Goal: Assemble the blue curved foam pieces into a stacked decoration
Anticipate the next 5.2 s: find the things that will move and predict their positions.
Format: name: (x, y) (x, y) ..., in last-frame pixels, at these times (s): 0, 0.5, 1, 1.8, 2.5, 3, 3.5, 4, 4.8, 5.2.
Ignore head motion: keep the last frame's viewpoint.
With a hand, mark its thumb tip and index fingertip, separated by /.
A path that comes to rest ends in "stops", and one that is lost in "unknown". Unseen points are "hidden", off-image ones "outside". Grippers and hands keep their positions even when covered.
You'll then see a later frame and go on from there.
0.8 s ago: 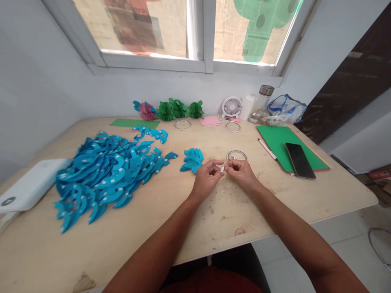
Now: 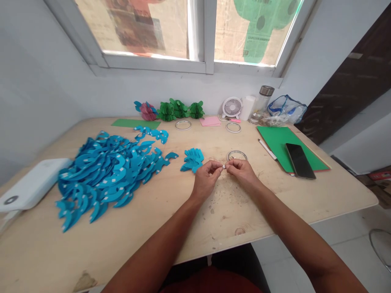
left hand: (222, 169)/(224, 170) (222, 170)/(223, 173) (220, 170)/(225, 166) (220, 170)/(224, 167) (220, 176)/(227, 171) (220, 173)/(225, 168) (221, 170)/(225, 173) (217, 165)/(221, 166) (215, 173)/(218, 162) (216, 174)/(216, 162)
right hand: (225, 166)/(227, 171) (225, 167)/(227, 172) (225, 165)/(226, 170) (225, 167)/(226, 172) (225, 169)/(225, 172) (226, 167)/(227, 171) (226, 167)/(226, 171) (228, 163)/(228, 168) (228, 166)/(225, 163) (228, 166)/(225, 164)

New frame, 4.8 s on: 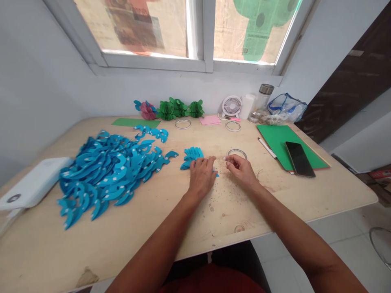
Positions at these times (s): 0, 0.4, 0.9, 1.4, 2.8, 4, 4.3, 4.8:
blue curved foam piece: (217, 174) (218, 176) (220, 185) (224, 190) hidden (199, 179) stops
small white tape piece: (227, 161) (227, 160) (226, 161) (227, 160) (222, 160) (205, 148) (209, 145) (212, 142)
left hand: (214, 172)/(217, 161) (215, 173)/(216, 160) (219, 181)/(218, 167) (223, 175)/(223, 174) (209, 166)/(210, 163) (191, 154)/(192, 153) (193, 153)/(193, 151) (207, 156)/(210, 155)
right hand: (227, 164)/(224, 162) (228, 165)/(224, 162) (227, 166)/(224, 163) (228, 165)/(224, 163) (224, 168)/(221, 163) (201, 164)/(205, 151) (206, 161)/(210, 148) (211, 159)/(213, 144)

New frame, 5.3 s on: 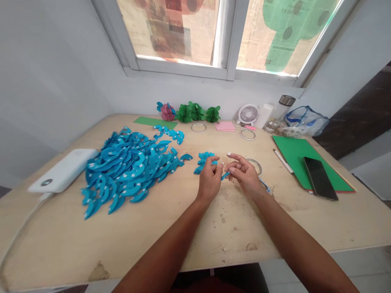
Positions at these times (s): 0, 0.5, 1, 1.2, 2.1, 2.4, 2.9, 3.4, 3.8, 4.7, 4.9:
blue curved foam piece: (225, 175) (226, 173) (231, 172) (232, 170) (233, 161) (228, 157) (235, 155) (231, 153) (229, 154) (237, 156) (239, 157)
blue curved foam piece: (218, 189) (218, 189) (218, 189) (218, 189) (226, 170) (223, 169) (225, 168) (223, 166) (221, 167) (225, 168) (226, 169)
small white tape piece: (229, 154) (229, 155) (238, 149) (241, 149) hidden hidden hidden hidden hidden hidden hidden
left hand: (222, 165)/(220, 160) (222, 164)/(221, 160) (230, 165)/(227, 161) (229, 164)/(228, 162) (224, 162)/(223, 158) (221, 160)/(218, 155) (221, 161)/(220, 156) (219, 162)/(216, 156) (218, 162)/(214, 158) (223, 166)/(218, 157) (223, 167)/(219, 156)
right hand: (229, 169)/(228, 156) (228, 170)/(228, 158) (235, 164)/(237, 152) (236, 163)/(240, 151) (241, 159)/(244, 148) (231, 166)/(235, 151) (230, 169)/(232, 152) (231, 168)/(229, 161) (226, 170)/(222, 168) (227, 171)/(226, 173) (228, 170)/(227, 173)

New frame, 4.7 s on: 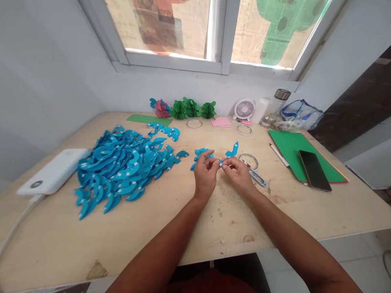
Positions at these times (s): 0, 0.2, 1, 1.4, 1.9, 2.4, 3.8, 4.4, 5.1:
left hand: (219, 161)/(214, 152) (219, 162)/(214, 152) (220, 163)/(215, 153) (221, 164)/(215, 154) (221, 164)/(217, 155) (221, 164)/(217, 154) (221, 161)/(211, 150) (202, 152)/(211, 162) (226, 163)/(232, 160)
right hand: (223, 166)/(222, 168) (224, 165)/(223, 168) (225, 165)/(224, 169) (225, 165)/(224, 169) (224, 166)/(223, 169) (226, 163)/(221, 166) (231, 161)/(230, 168) (231, 162)/(230, 170) (227, 166)/(227, 173)

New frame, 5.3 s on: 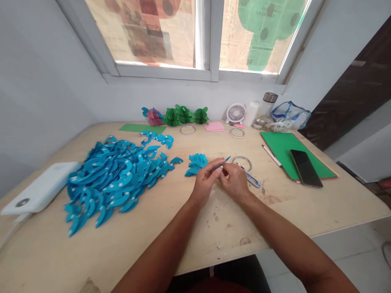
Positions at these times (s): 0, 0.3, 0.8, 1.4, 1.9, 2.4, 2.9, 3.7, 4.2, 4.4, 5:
blue curved foam piece: (226, 160) (224, 161) (213, 158) (208, 164) (215, 173) (215, 173) (215, 173) (213, 174) (215, 168) (215, 168) (216, 172)
blue curved foam piece: (219, 170) (217, 173) (208, 176) (207, 180) (209, 185) (209, 185) (208, 185) (208, 186) (211, 184) (212, 183) (211, 187)
left hand: (222, 169)/(225, 163) (220, 167)/(219, 158) (207, 160)/(206, 153) (210, 162)/(208, 155) (219, 168)/(220, 161) (220, 169)/(221, 163) (220, 169)/(221, 163) (218, 168)/(217, 167) (220, 168)/(216, 161) (219, 168)/(215, 161) (221, 171)/(218, 165)
right hand: (220, 171)/(221, 177) (219, 172)/(220, 179) (219, 171)/(217, 178) (214, 175)/(214, 182) (222, 165)/(219, 162) (222, 165)/(219, 165) (223, 165)/(219, 164) (222, 167)/(220, 169) (225, 163)/(222, 165) stops

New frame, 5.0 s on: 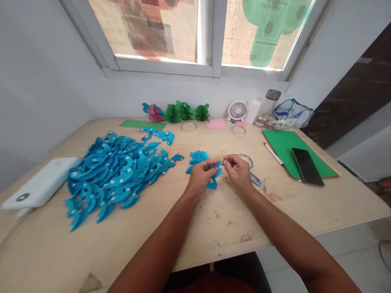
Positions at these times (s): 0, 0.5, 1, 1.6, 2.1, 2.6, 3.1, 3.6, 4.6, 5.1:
blue curved foam piece: (212, 185) (209, 187) (209, 186) (206, 185) (205, 185) (203, 185) (203, 185) (205, 183) stops
left hand: (222, 168)/(220, 162) (223, 170)/(219, 165) (222, 169)/(220, 167) (220, 170)/(216, 174) (218, 171)/(213, 174) (217, 171)/(212, 174) (217, 170)/(213, 172) stops
right hand: (224, 162)/(222, 163) (224, 163)/(220, 165) (222, 167)/(220, 167) (222, 166)/(218, 167) (222, 167)/(221, 170) (222, 167)/(220, 171) (222, 169)/(218, 170) (225, 163)/(220, 164) (223, 165)/(220, 166) (220, 168)/(217, 168)

